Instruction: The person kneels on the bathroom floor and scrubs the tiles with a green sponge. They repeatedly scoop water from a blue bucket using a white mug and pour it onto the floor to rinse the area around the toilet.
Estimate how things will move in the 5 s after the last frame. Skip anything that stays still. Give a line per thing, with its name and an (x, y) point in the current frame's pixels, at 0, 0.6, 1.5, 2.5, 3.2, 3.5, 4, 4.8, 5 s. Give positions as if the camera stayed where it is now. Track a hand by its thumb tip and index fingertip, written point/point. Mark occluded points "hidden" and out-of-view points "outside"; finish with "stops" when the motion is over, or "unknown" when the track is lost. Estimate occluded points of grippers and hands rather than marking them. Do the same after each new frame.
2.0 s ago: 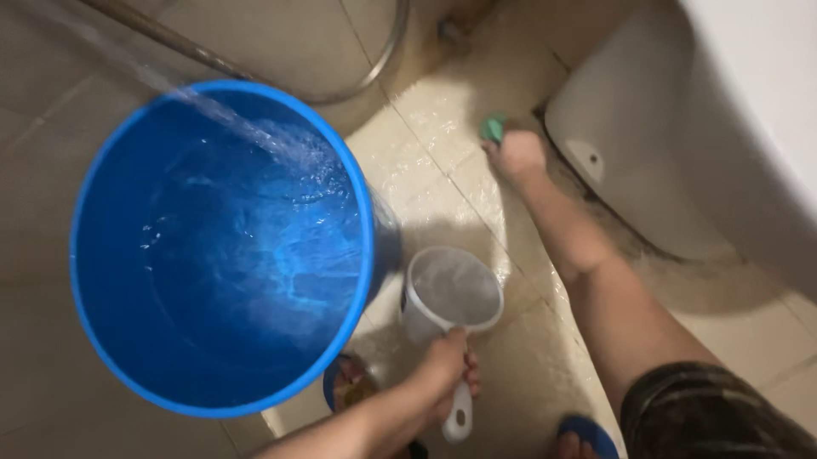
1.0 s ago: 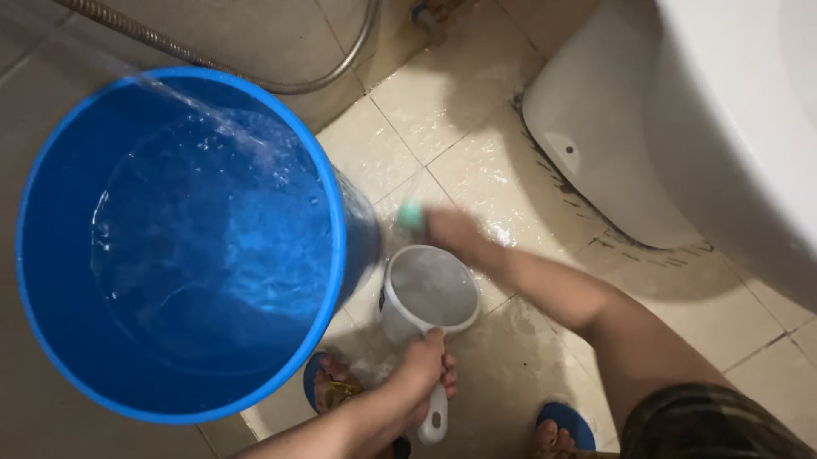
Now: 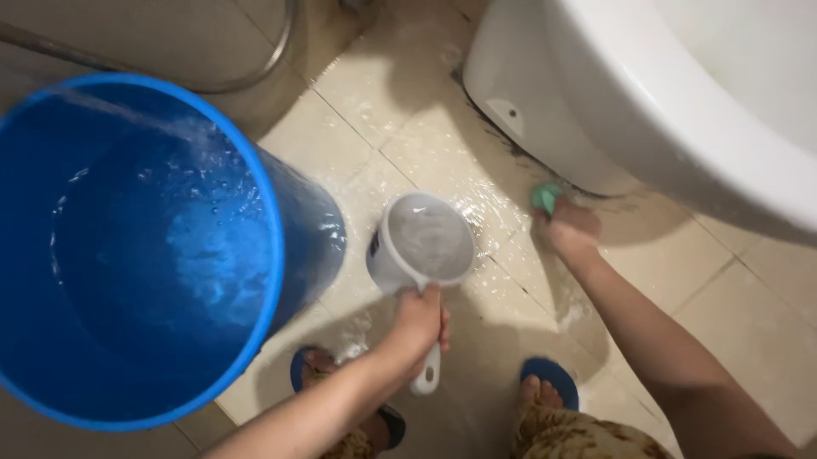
white plastic dipper mug: (421, 247) (444, 171) (429, 97) (487, 185) (474, 204) (465, 200) (430, 176) (136, 166) (233, 171)
green scrub brush: (546, 199) (571, 143) (489, 108) (568, 176) (567, 170) (552, 180) (472, 233) (460, 233) (451, 217)
left hand: (435, 283)/(439, 303) (474, 243)/(458, 241) (477, 157)/(459, 156) (521, 259)/(506, 260) (509, 270)/(491, 266) (500, 264)/(481, 257) (418, 259)/(402, 252) (207, 228)/(177, 225) (268, 211)/(270, 229)
right hand: (527, 198)/(546, 187) (576, 186)/(577, 172) (479, 133)/(489, 118) (579, 192)/(573, 183) (582, 182)/(580, 176) (560, 192)/(554, 187) (478, 250)/(481, 240) (465, 253)/(474, 237) (457, 238)/(465, 222)

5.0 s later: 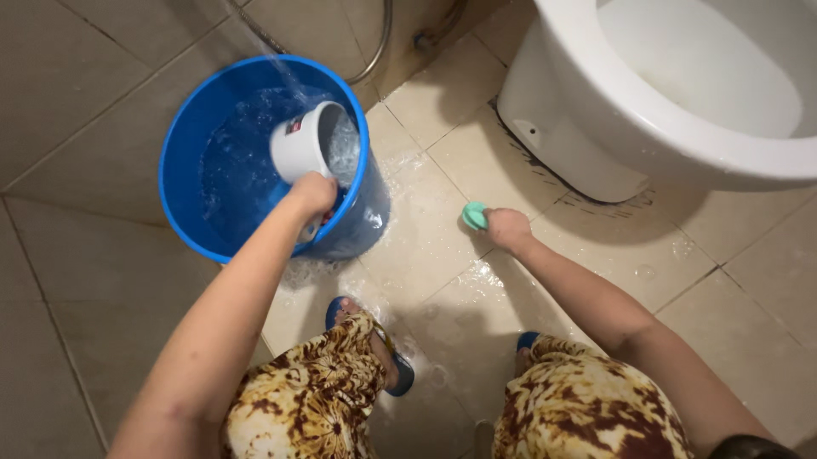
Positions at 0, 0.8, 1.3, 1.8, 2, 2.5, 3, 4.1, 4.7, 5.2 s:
white plastic dipper mug: (314, 148) (340, 49) (415, 99) (490, 212) (524, 246) (598, 261) (648, 268) (687, 196) (635, 231) (520, 255)
green scrub brush: (476, 217) (441, 105) (484, 177) (545, 239) (563, 294) (633, 306) (633, 357) (736, 285) (703, 324) (717, 332)
left hand: (332, 183)/(329, 199) (351, 109)/(354, 132) (426, 151)/(413, 163) (488, 254)/(471, 254) (515, 290)/(498, 283) (582, 313)/(561, 308) (620, 315)/(598, 307) (649, 253)/(627, 246) (590, 275)/(580, 267) (489, 300)/(476, 292)
right hand: (479, 235)/(487, 223) (449, 131)/(460, 114) (484, 195)/(498, 183) (534, 259)/(548, 244) (541, 300)/(559, 300) (600, 315)/(613, 319) (598, 364)/(611, 370) (684, 282)/(698, 297) (664, 326)/(673, 340) (679, 324)/(691, 342)

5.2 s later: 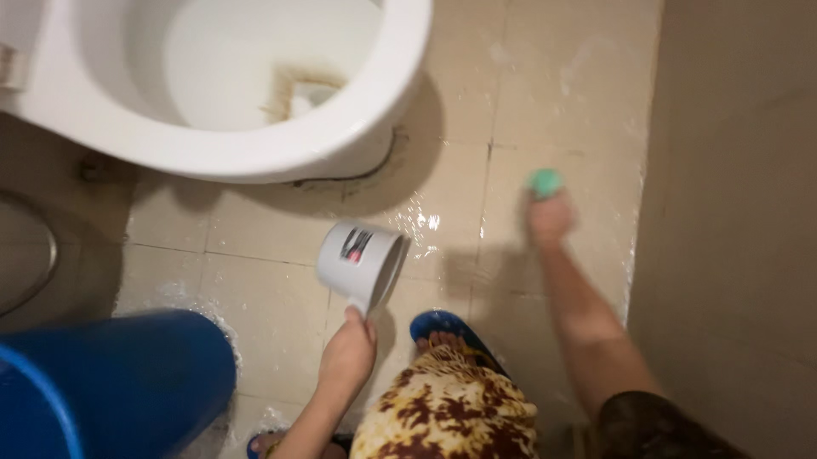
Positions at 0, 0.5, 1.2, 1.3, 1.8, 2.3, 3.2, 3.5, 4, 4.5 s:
white plastic dipper mug: (363, 264) (295, 287) (86, 319) outside (16, 414) (114, 346) (66, 341) outside (363, 214) (502, 186)
green scrub brush: (545, 185) (437, 210) (331, 238) (316, 276) (344, 297) (459, 217) (537, 224) stops
left hand: (369, 323)/(356, 324) (313, 344)/(299, 350) (144, 388)/(137, 399) (87, 412)/(90, 430) (90, 423)/(81, 445) (153, 356)/(165, 377) (81, 368)/(98, 375) outside/(14, 420) (339, 267)/(344, 288) (494, 219)/(485, 237)
right hand: (531, 190)/(550, 193) (451, 214)/(470, 210) (379, 217)/(395, 211) (369, 259)/(384, 250) (400, 256)/(412, 240) (484, 200)/(504, 191) (584, 196)/(613, 184) (551, 156)/(571, 152) (495, 139)/(494, 156) (533, 128)/(531, 138)

